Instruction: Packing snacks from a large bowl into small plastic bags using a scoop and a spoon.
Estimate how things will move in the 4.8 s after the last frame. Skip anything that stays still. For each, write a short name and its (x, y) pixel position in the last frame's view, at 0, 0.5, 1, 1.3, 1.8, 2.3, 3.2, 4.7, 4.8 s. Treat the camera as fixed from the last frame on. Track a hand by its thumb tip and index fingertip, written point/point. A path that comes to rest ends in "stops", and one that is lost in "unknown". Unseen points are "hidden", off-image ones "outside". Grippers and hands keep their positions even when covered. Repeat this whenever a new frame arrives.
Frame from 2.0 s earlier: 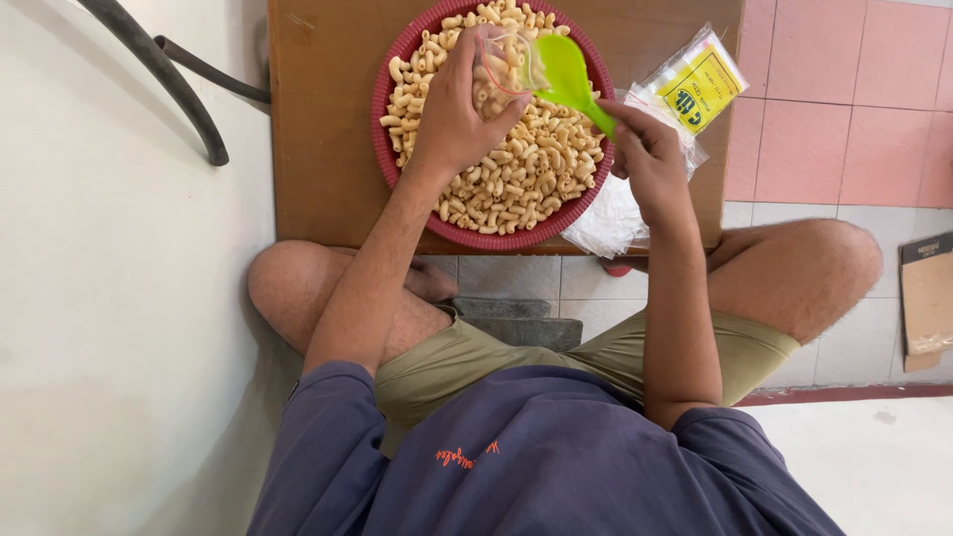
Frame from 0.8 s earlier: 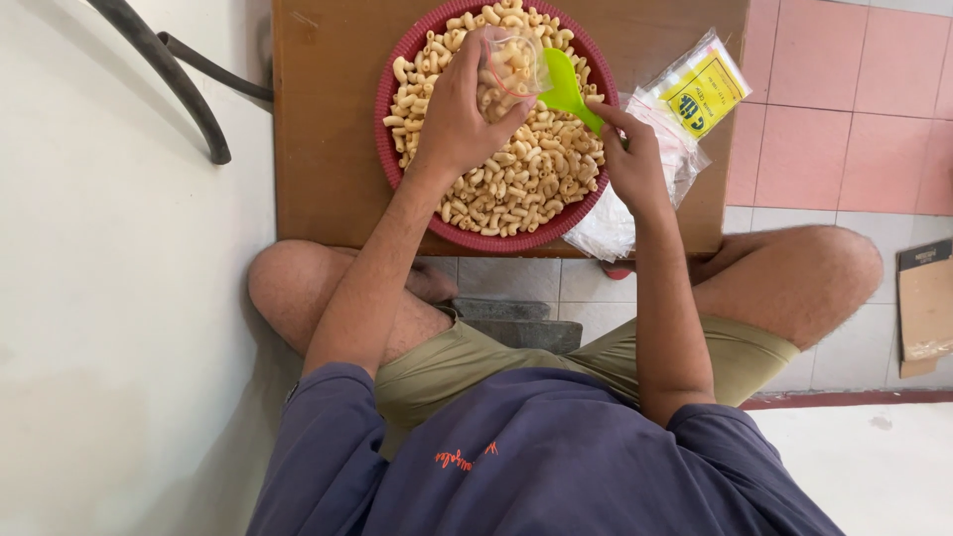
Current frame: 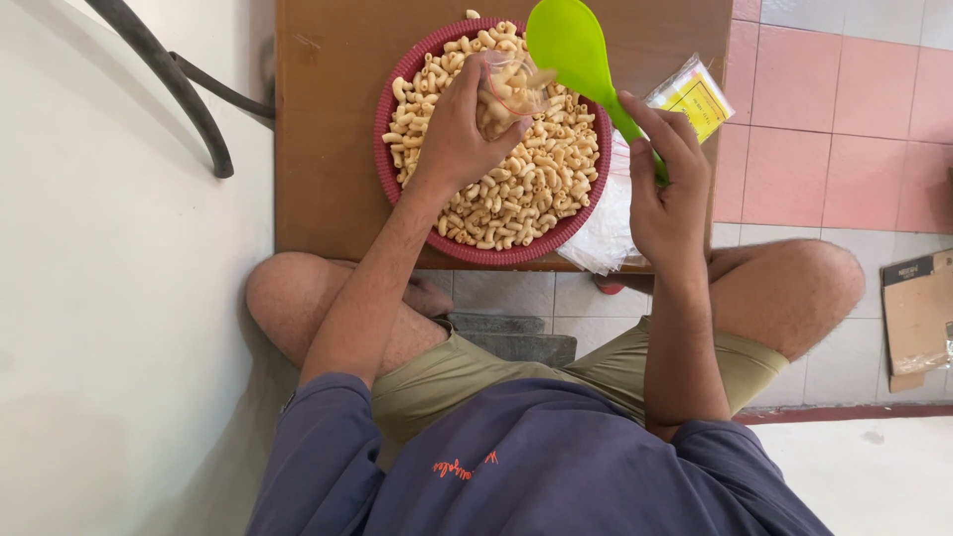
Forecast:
green plastic spoon: (581, 64) (611, 70) (630, 77) (635, 77) (631, 82) (625, 85) (640, 93) (648, 93) (649, 93)
left hand: (532, 119)/(501, 69) (533, 119)/(509, 66) (527, 110)/(514, 76) (514, 114)/(506, 69) (512, 114)/(501, 88) (507, 119)/(509, 94) (517, 111)/(511, 93) (521, 117)/(501, 101) (521, 113)/(502, 104)
right hand: (640, 139)/(626, 96) (651, 140)/(642, 101) (665, 147)/(658, 105) (671, 149)/(661, 107) (670, 149)/(659, 111) (664, 152)/(651, 112) (676, 160)/(666, 121) (682, 161)/(671, 122) (684, 162)/(674, 121)

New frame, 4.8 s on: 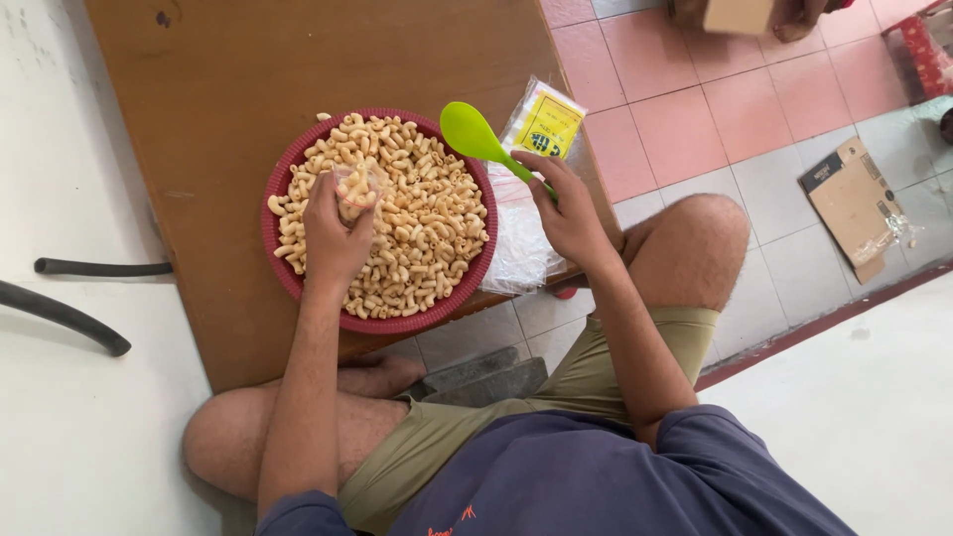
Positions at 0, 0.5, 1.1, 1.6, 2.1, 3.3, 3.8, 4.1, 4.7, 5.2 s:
green plastic spoon: (479, 138) (479, 139) (467, 144) (467, 144) (470, 149) (473, 154) stops

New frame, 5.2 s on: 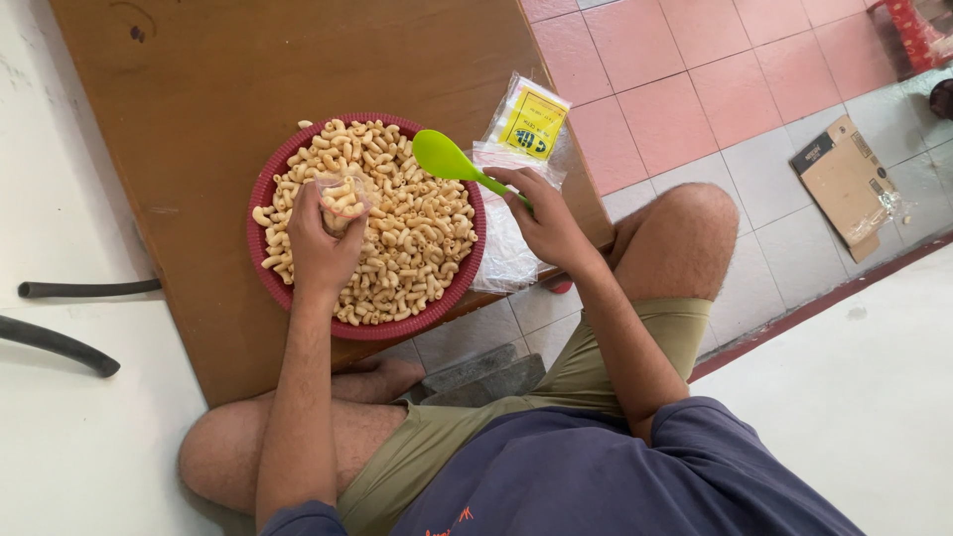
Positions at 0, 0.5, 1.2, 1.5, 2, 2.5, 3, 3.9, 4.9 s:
green plastic spoon: (453, 161) (454, 160) (449, 161) (408, 177) (409, 179) (410, 178) (409, 177) (407, 181) (406, 168)
left hand: (363, 206)/(341, 203) (366, 206)/(340, 202) (366, 205)/(342, 190) (366, 206)/(330, 182) stops
right hand: (508, 194)/(484, 168) (511, 194)/(486, 168) (503, 193)/(479, 166) (456, 215)/(427, 190) (455, 212)/(433, 190) (458, 208)/(434, 187) (458, 207)/(434, 186) (450, 217)/(427, 190) (468, 194)/(438, 173)

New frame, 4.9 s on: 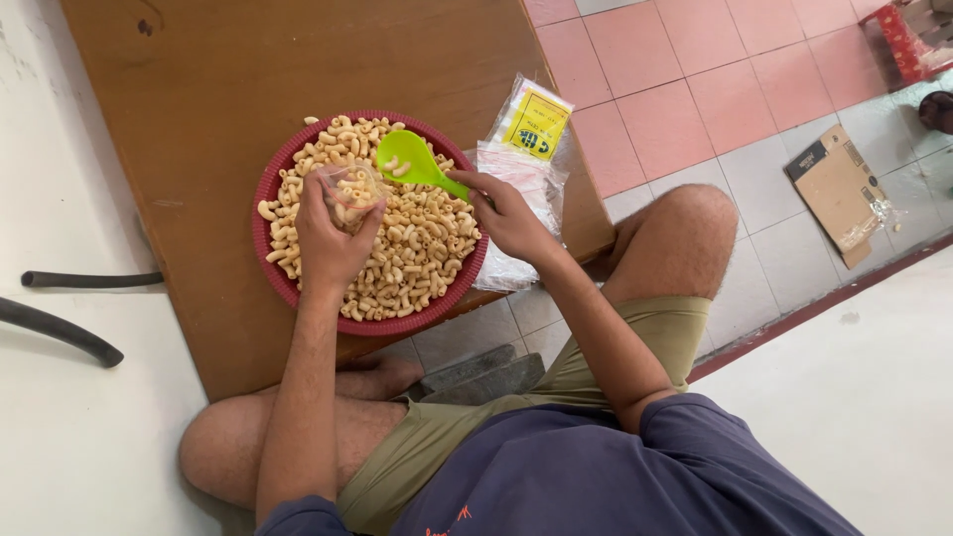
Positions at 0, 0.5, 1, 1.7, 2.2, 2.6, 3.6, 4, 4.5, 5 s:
green plastic spoon: (414, 162) (413, 146) (415, 136) (366, 153) (406, 165) (399, 183) (387, 142) (362, 163) (377, 149) (413, 175)
small clear plastic bag of snacks: (354, 195) (355, 191) (356, 196) (351, 191) (328, 194) (332, 198) (344, 194) stops
left hand: (382, 199)/(345, 170) (384, 201)/(343, 170) (388, 202)/(343, 171) (383, 204)/(340, 173) (363, 196)/(322, 170) (365, 194)/(330, 185) (379, 198)/(337, 179) (379, 197)/(337, 179) (374, 196)/(337, 179) (371, 197)/(338, 176)
right hand: (475, 189)/(446, 168) (479, 182)/(449, 156) (481, 179)/(456, 149) (455, 201)/(411, 168) (454, 196)/(433, 173) (456, 200)/(431, 187) (469, 186)/(435, 162) (451, 207)/(416, 179) (456, 194)/(425, 167) (461, 199)/(442, 182)

